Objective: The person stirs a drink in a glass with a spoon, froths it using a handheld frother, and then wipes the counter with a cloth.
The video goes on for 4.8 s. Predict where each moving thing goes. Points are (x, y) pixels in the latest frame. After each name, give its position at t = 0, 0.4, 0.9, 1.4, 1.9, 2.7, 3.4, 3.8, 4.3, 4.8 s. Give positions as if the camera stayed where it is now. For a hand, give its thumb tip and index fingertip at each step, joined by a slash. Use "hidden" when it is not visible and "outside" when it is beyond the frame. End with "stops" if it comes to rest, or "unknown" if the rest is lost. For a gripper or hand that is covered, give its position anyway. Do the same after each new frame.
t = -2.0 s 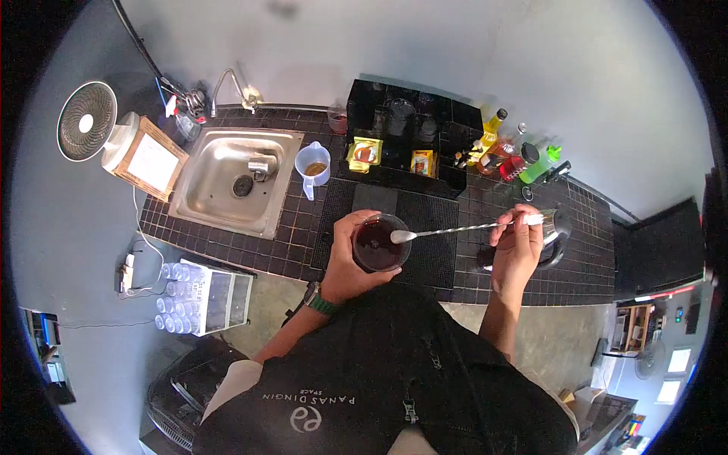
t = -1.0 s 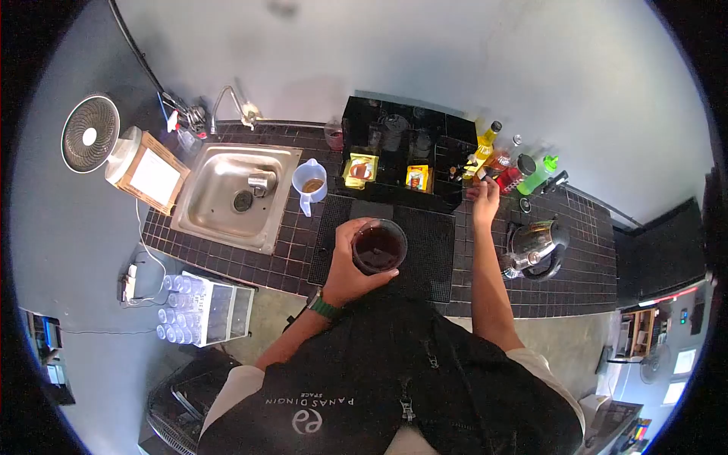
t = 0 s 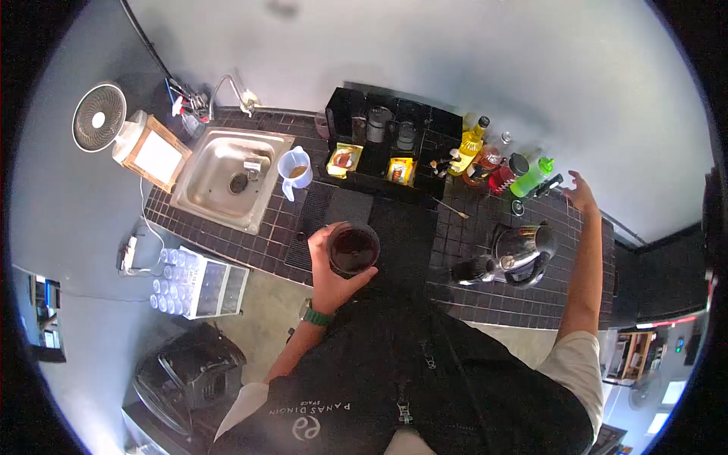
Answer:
clear cup of dark drink: (353, 249) (403, 262) (416, 263) (414, 266) (402, 267) (329, 248) (310, 238) (299, 244) (287, 247) (283, 239)
black handheld milk frother: (546, 187) (548, 185) (549, 183) (562, 167) (601, 264) (344, 242) (298, 231) (274, 238) (260, 247) (255, 256)
left hand: (375, 271)/(332, 227) (423, 278)/(390, 246) (434, 279)/(404, 246) (433, 282)/(399, 248) (420, 288)/(385, 248) (340, 276)/(320, 221) (320, 267)/(304, 212) (308, 271)/(293, 215) (299, 276)/(280, 220) (301, 263)/(272, 216)
right hand: (562, 191)/(569, 168) (550, 184)/(552, 173) (550, 182)/(555, 176) (565, 163)/(567, 157) (649, 275)/(655, 226) (366, 257)/(376, 218) (326, 248)/(345, 202) (301, 261)/(322, 213) (287, 270)/(301, 224) (258, 281)/(274, 242)

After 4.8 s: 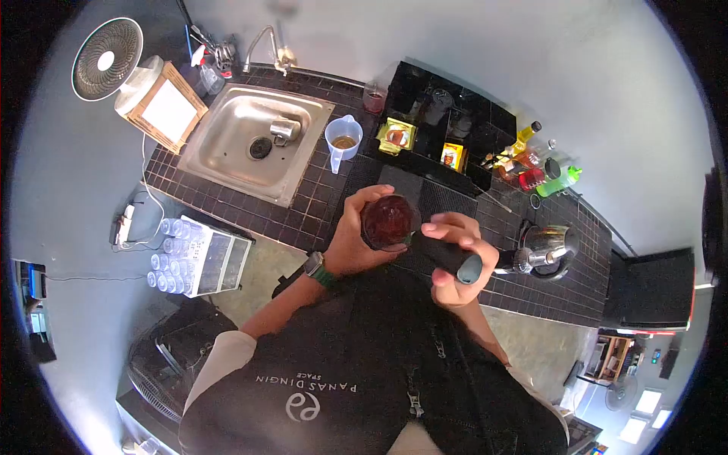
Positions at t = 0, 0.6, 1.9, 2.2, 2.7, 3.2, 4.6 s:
clear cup of dark drink: (389, 223) (385, 212) (382, 199) (377, 198) (384, 213) (411, 233) (438, 242)
black handheld milk frother: (439, 253) (432, 246) hidden (432, 249) (453, 259) (495, 277) (515, 288)
left hand: (405, 251)/(381, 195) (405, 238)/(372, 185) (404, 220)/(364, 176) (399, 222)/(355, 173) (406, 235)/(362, 189) (431, 252)/(393, 212) (455, 260)/(424, 222)

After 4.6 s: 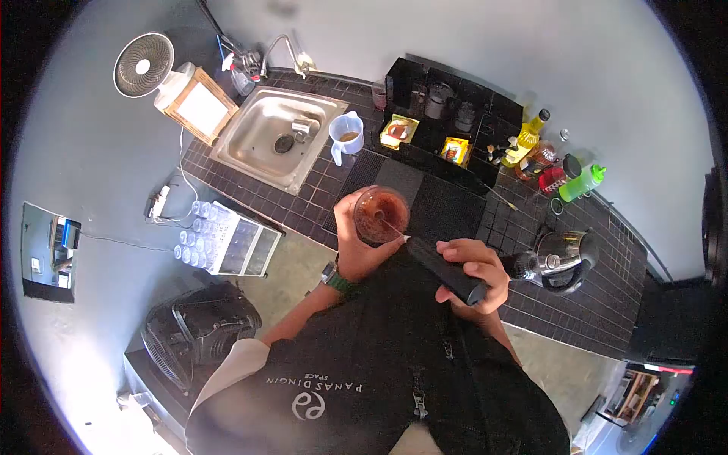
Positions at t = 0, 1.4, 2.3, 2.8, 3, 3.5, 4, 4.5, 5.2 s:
black handheld milk frother: (438, 265) (443, 272) (439, 273) (436, 272) (434, 273) (434, 274) (436, 276) stops

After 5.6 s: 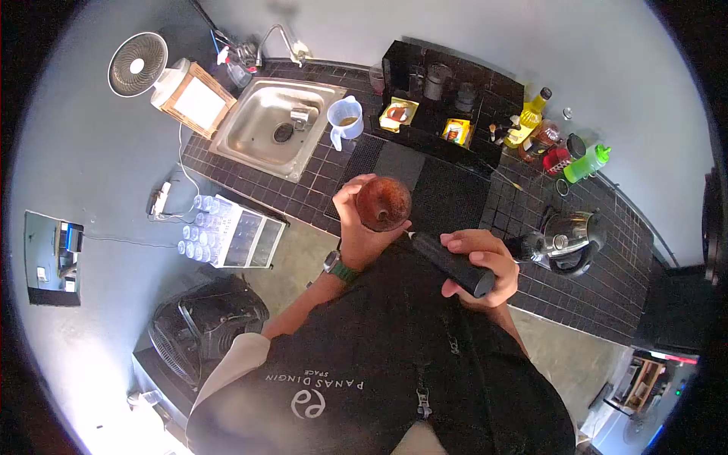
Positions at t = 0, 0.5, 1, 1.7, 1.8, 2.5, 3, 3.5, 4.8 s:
clear cup of dark drink: (383, 204) (384, 203) (385, 203) (388, 203) (391, 205) (393, 211) stops
left hand: (409, 221)/(364, 184) (409, 221)/(363, 184) (410, 224)/(364, 184) (412, 225)/(369, 181) (413, 227)/(371, 182) (411, 234)/(377, 189) stops

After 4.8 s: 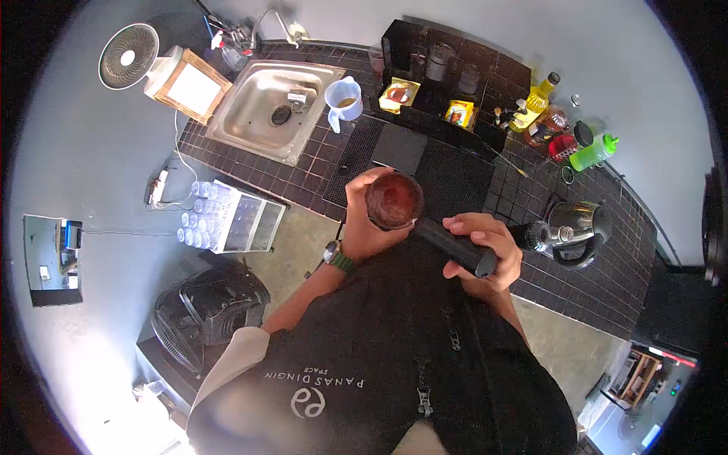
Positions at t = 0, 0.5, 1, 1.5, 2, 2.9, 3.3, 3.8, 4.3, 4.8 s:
clear cup of dark drink: (395, 201) (395, 201) (395, 201) (395, 204) (396, 205) (399, 203) (401, 205) (398, 216) (396, 215) (407, 217)
left hand: (412, 225)/(379, 177) (413, 223)/(378, 176) (413, 224)/(378, 178) (414, 225)/(381, 179) (414, 226)/(380, 180) (417, 224)/(383, 179) (417, 229)/(386, 179) (415, 239)/(383, 190) (412, 240)/(381, 191) (419, 245)/(397, 189)

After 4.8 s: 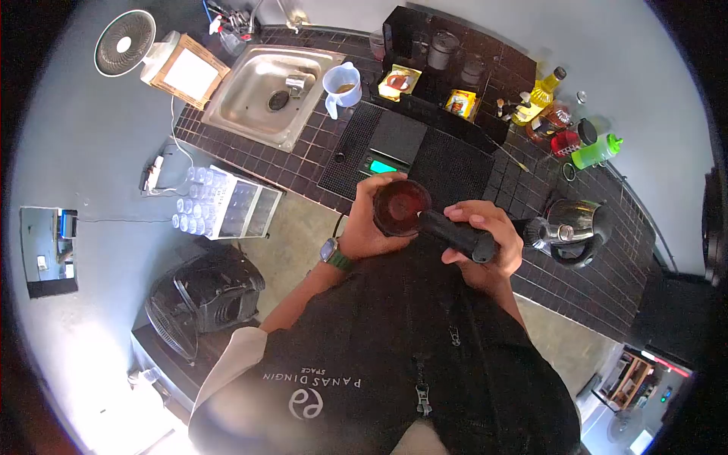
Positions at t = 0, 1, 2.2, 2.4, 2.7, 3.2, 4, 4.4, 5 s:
black handheld milk frother: (441, 231) (448, 232) (439, 223) (441, 221) (442, 220) (438, 220) stops
left hand: (414, 238)/(392, 179) (416, 235)/(395, 174) (413, 230)/(394, 169) stops

